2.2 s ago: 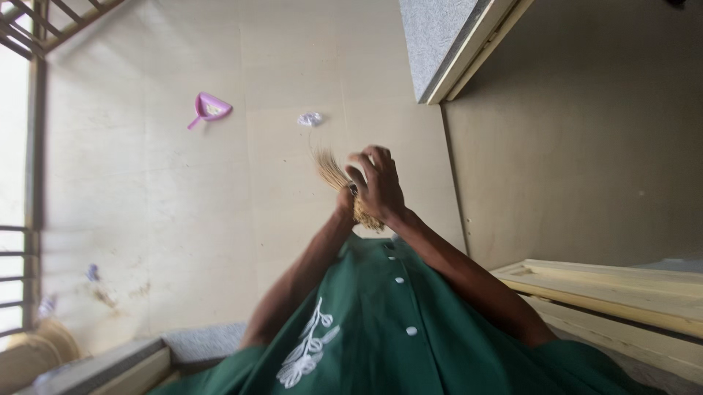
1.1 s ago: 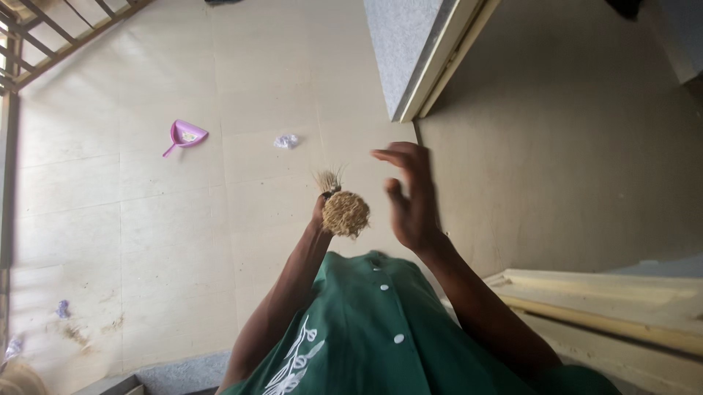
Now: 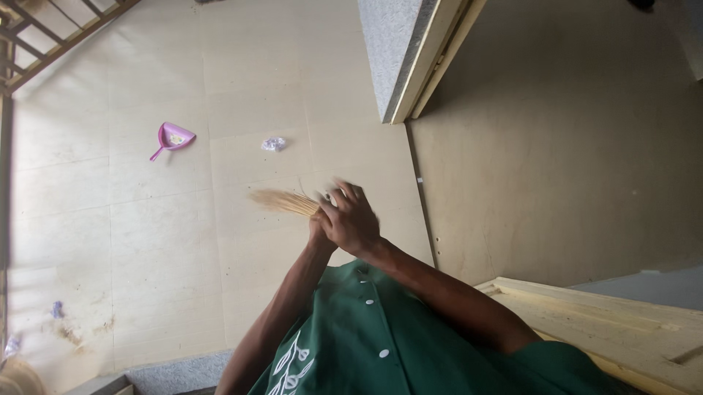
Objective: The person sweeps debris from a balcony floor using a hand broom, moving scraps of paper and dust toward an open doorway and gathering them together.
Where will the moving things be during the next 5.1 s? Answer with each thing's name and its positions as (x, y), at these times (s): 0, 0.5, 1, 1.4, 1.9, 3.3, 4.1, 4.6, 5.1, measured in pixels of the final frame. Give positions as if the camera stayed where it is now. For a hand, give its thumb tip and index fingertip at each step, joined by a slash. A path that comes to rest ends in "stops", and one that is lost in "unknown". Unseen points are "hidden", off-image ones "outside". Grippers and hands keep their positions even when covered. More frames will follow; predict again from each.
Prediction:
straw hand broom: (305, 206) (320, 192) (332, 195) (330, 203) (309, 210) (320, 263) (287, 269) (329, 247) (307, 239)
left hand: (324, 200)/(338, 197) (330, 193)/(338, 200) (335, 197)/(341, 204) (336, 202)/(341, 207) (316, 206)/(320, 211) (259, 283)/(266, 280) (235, 291)/(241, 289) (239, 289)/(245, 287) (241, 288)/(245, 286)
right hand: (314, 217)/(316, 197) (347, 254)/(344, 233) (356, 237)/(366, 222) (366, 239)/(378, 219) (369, 248)/(379, 221) (320, 277)/(324, 282) (298, 278)/(301, 283) (324, 256)/(327, 262) (320, 263)/(322, 258)

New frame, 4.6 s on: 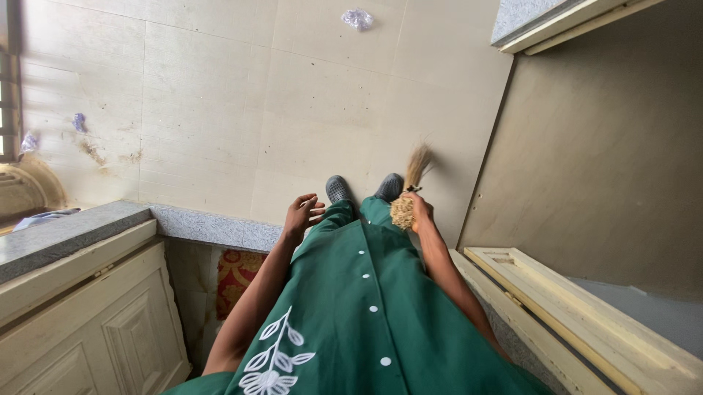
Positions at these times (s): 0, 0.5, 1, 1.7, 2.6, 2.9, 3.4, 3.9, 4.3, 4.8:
straw hand broom: (411, 187) (394, 170) (383, 162) (401, 153) (413, 137) (441, 140) (427, 123) (409, 118) (443, 125) (391, 120)
left hand: (313, 198)/(315, 196) (315, 198)/(316, 195) (327, 187)/(327, 185) (340, 174)/(340, 171) (343, 158)/(343, 155) (346, 146)/(346, 145) (342, 127)/(342, 127) (324, 119)/(325, 120) (333, 136)/(334, 136) (328, 142)/(329, 141)
right hand: (404, 194)/(402, 199) (402, 203)/(401, 196) (402, 183)/(403, 176) (417, 174)/(414, 178) (430, 172)/(432, 163) (433, 157)/(429, 162) (430, 157)/(436, 151) (418, 144)/(424, 142) (439, 152)/(439, 151) (403, 145)/(401, 146)

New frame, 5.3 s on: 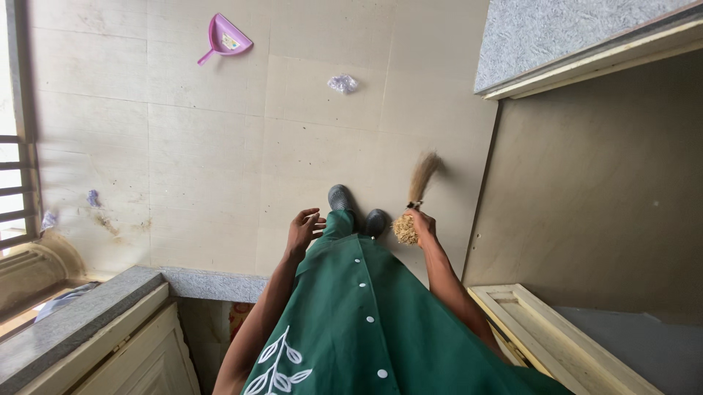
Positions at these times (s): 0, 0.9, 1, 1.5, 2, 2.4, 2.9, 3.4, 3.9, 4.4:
straw hand broom: (415, 197) (395, 176) (384, 172) (432, 164) (428, 145) (408, 137) (444, 132) (414, 111) (395, 106) (447, 95)
crumpled white wrapper: (343, 83) (343, 83) (343, 83) (343, 83) (343, 83) (343, 83) (343, 83) (311, 58) (313, 41) (313, 41)
left hand: (315, 215)/(317, 211) (313, 195)/(317, 193) (316, 191)/(320, 188) (343, 186)/(345, 185) (348, 170)/(348, 170) (363, 163)/(363, 162) (362, 154)/(363, 155) (343, 137)/(346, 138) (328, 128)/(329, 131) (345, 117)/(346, 120)
right hand: (406, 211)/(406, 215) (389, 190)/(390, 194) (386, 191)/(387, 192) (421, 181)/(421, 184) (432, 173)/(443, 165) (414, 157)/(414, 160) (436, 149)/(435, 154) (431, 142)/(438, 137) (404, 130)/(411, 127) (438, 112)/(439, 122)

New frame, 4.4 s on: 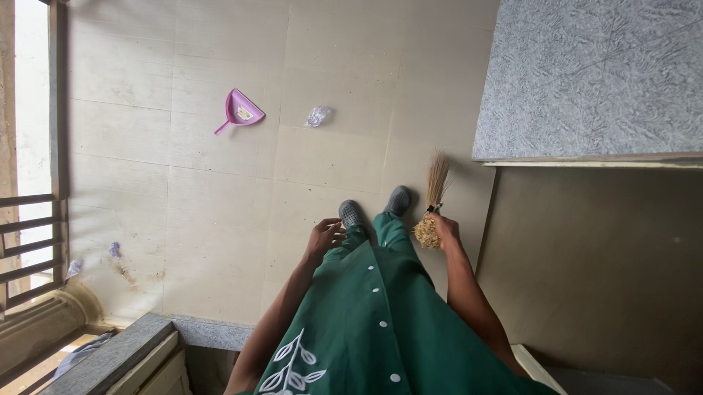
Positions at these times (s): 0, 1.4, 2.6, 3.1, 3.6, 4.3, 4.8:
straw hand broom: (434, 199) (457, 160) (417, 140) (424, 136) (459, 123) (478, 107) (460, 95)
left hand: (338, 223)/(340, 221) (374, 194)/(374, 193) (363, 152)/(365, 153) (360, 136)/(362, 139) (363, 125)/(365, 129) (387, 107)/(387, 111) (398, 100)/(398, 105)
right hand: (425, 216)/(427, 220) (454, 190)/(454, 185) (433, 172)/(442, 159) (425, 149)/(429, 156) (450, 139)/(449, 143) (473, 132)/(481, 130) (478, 123)/(480, 116)

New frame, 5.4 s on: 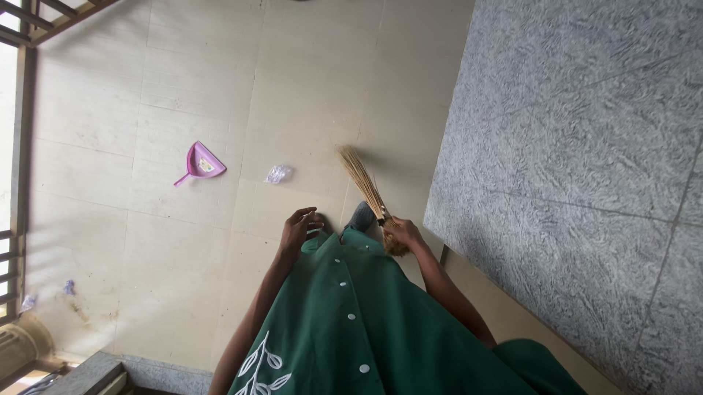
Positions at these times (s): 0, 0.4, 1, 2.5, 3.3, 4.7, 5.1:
straw hand broom: (373, 201) (409, 199) (412, 189) (406, 166) (396, 150) (407, 127) (406, 102)
left hand: (312, 214)/(316, 210) (321, 211)/(325, 208) (319, 208)/(324, 206) (313, 164)/(318, 166) (333, 151)/(337, 153) (346, 123)/(349, 126) (344, 111)/(347, 112)
right hand: (381, 228)/(390, 217) (398, 215)/(403, 215) (402, 212)/(413, 206) (397, 180)/(401, 186) (393, 165)/(397, 169) (405, 141)/(408, 147) (408, 134)/(418, 130)

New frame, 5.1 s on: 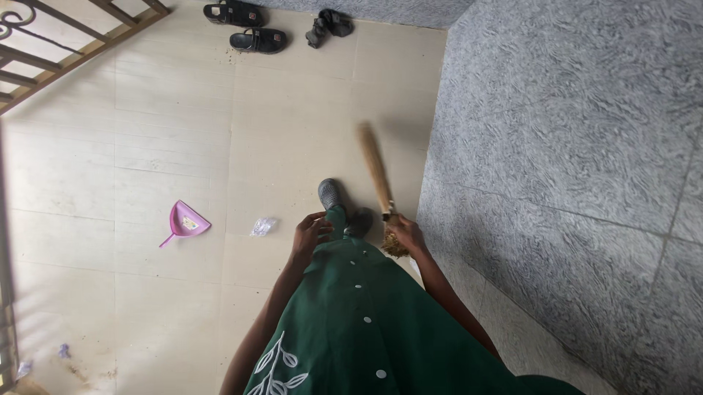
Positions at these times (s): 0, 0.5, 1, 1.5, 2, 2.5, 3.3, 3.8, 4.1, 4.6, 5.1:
straw hand broom: (382, 190) (362, 190) (368, 182) (397, 169) (374, 159) (387, 156) (390, 142) (418, 125) (383, 117) (401, 97) (419, 68)
left hand: (321, 219)/(325, 215) (311, 208)/(317, 202) (304, 196)/(309, 192) (307, 194)/(313, 191) (317, 179)/(321, 176) (336, 168)/(338, 165) (343, 152)/(345, 151) (341, 137)/(343, 136) (329, 123)/(333, 123) (340, 105)/(343, 106) (338, 77)/(341, 80)
right hand: (386, 225)/(395, 214) (369, 211)/(378, 204) (366, 204)/(375, 203) (388, 190)/(392, 192) (388, 191)/(394, 180) (396, 177)/(398, 183) (403, 167)/(405, 165) (413, 143)/(417, 150) (402, 145)/(408, 131) (399, 113)/(403, 117) (419, 101)/(430, 96)

